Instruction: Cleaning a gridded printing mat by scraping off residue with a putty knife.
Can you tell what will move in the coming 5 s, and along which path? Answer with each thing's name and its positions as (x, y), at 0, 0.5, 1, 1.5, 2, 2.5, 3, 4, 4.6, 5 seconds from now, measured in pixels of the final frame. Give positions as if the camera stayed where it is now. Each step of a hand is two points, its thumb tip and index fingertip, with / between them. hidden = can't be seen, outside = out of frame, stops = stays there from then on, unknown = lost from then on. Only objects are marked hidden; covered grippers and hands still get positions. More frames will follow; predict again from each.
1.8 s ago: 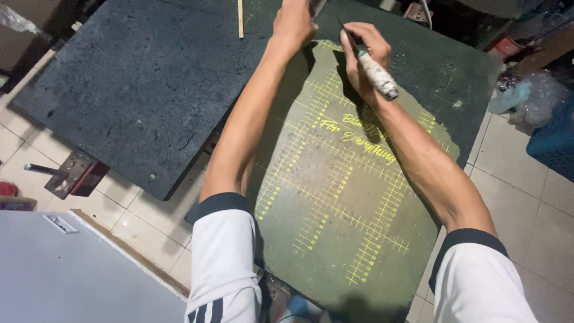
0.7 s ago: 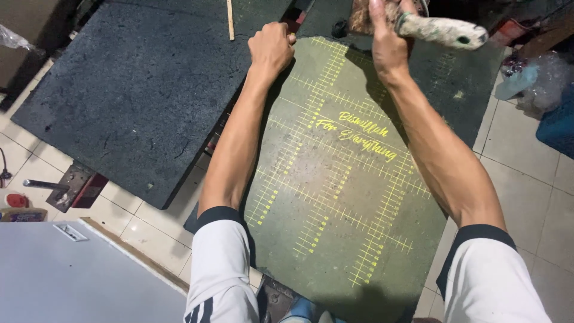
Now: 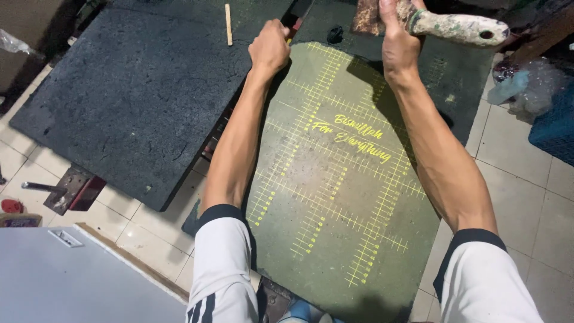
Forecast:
putty knife with paint-stained white handle: (429, 23) (439, 20) (432, 21) (398, 31) (406, 27) (383, 34) (403, 23) (411, 22) (480, 22) (334, 99)
left hand: (283, 33)/(283, 36) (311, 30)/(307, 38) (315, 30)/(307, 41) (311, 33)/(313, 29) (341, 35)/(328, 26) (326, 37)/(331, 34) (326, 50)/(335, 26) (332, 49)/(330, 14) (352, 125)/(346, 84) (340, 115)/(317, 68)
right hand: (387, 2)/outside (396, 6)/(407, 45) (387, 9)/outside (360, 19)/(361, 11) (365, 16)/(365, 11) (350, 34)/(357, 36) (367, 15)/(372, 11) (378, 17)/(379, 10) (434, 24)/outside (336, 78)/(334, 64)

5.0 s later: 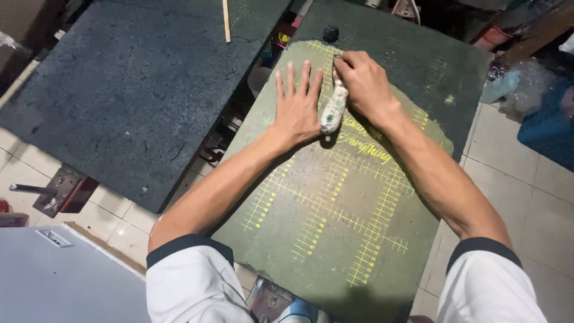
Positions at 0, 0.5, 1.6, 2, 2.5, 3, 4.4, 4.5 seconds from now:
putty knife with paint-stained white handle: (336, 97) (325, 84) (326, 84) (324, 82) (322, 82) (332, 61) (318, 76) (320, 70)
right hand: (339, 75)/(337, 60) (336, 68)/(329, 51) (339, 58)/(336, 53) (337, 59)/(333, 53) (346, 58)/(332, 50) (336, 59)/(329, 44) (347, 61)/(341, 51) (347, 59)/(343, 48)

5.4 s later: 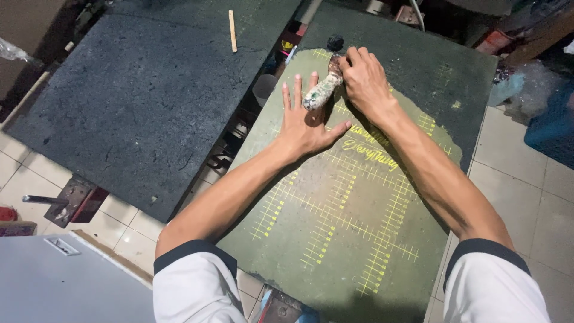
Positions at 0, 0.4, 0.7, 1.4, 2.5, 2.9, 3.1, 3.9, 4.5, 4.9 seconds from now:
right hand: (354, 72)/(347, 59) (355, 72)/(348, 63) (348, 71)/(344, 59) (349, 70)/(341, 60) (348, 68)/(338, 59) (344, 68)/(339, 60) (346, 66)/(339, 58) (348, 60)/(339, 55) (347, 63)/(339, 60) (344, 61)/(336, 54)

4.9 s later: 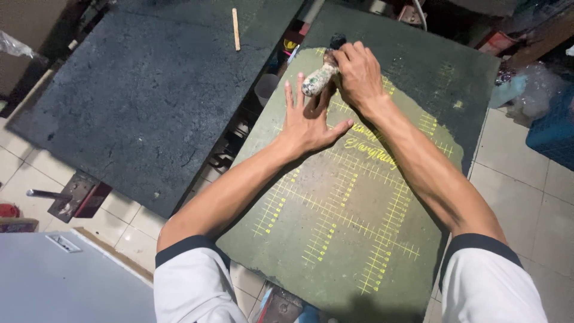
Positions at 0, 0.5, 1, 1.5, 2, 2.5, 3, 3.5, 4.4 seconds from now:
putty knife with paint-stained white handle: (324, 74) (322, 69) (325, 65) (321, 70) (323, 74) (355, 35) (402, 28) (447, 13) (408, 44)
left hand: (351, 122)/(330, 77) (351, 122)/(329, 77) (353, 122)/(330, 76) (354, 122)/(329, 76) (353, 121)/(330, 77) (353, 119)/(328, 75) (352, 118)/(328, 76) (351, 110)/(332, 82) (338, 102)/(346, 77)
right hand: (346, 60)/(339, 53) (343, 59)/(338, 54) (336, 62)/(337, 52) (347, 58)/(339, 53) (346, 59)/(338, 54) (350, 47)/(350, 55) (362, 34)/(369, 40) (398, 16)/(424, 53) (366, 38)/(361, 28)

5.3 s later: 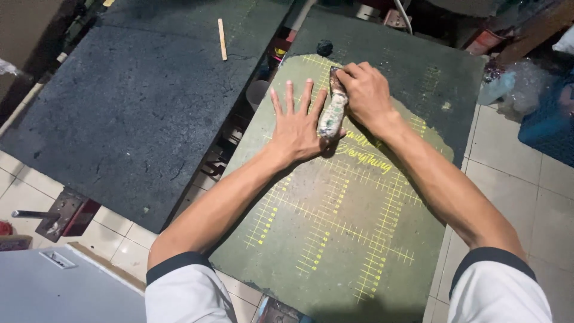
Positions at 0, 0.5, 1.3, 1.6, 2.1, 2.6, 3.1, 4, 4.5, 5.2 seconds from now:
putty knife with paint-stained white handle: (335, 104) (328, 93) (341, 95) (344, 95) (347, 90) (351, 90) (342, 90) (341, 91) (339, 88) (345, 85)
right hand: (339, 85)/(340, 71) (351, 74)/(343, 69) (340, 78)/(343, 66) (339, 75)/(340, 68) (337, 72)/(341, 64) (337, 71)/(340, 63) (336, 71)/(339, 63) (336, 70)/(341, 65) (335, 69)/(340, 63) (339, 68)/(340, 57)

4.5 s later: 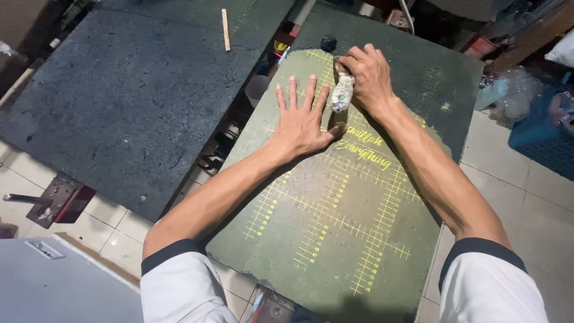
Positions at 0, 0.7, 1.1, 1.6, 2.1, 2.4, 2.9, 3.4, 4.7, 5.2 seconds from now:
right hand: (339, 65)/(345, 60) (343, 64)/(345, 54) (337, 66)/(341, 57) (336, 63)/(341, 57) (339, 61)/(342, 51) (337, 65)/(339, 55) (333, 58)/(336, 52) (330, 60)/(333, 53) (331, 61)/(332, 52) (329, 56)/(328, 50)

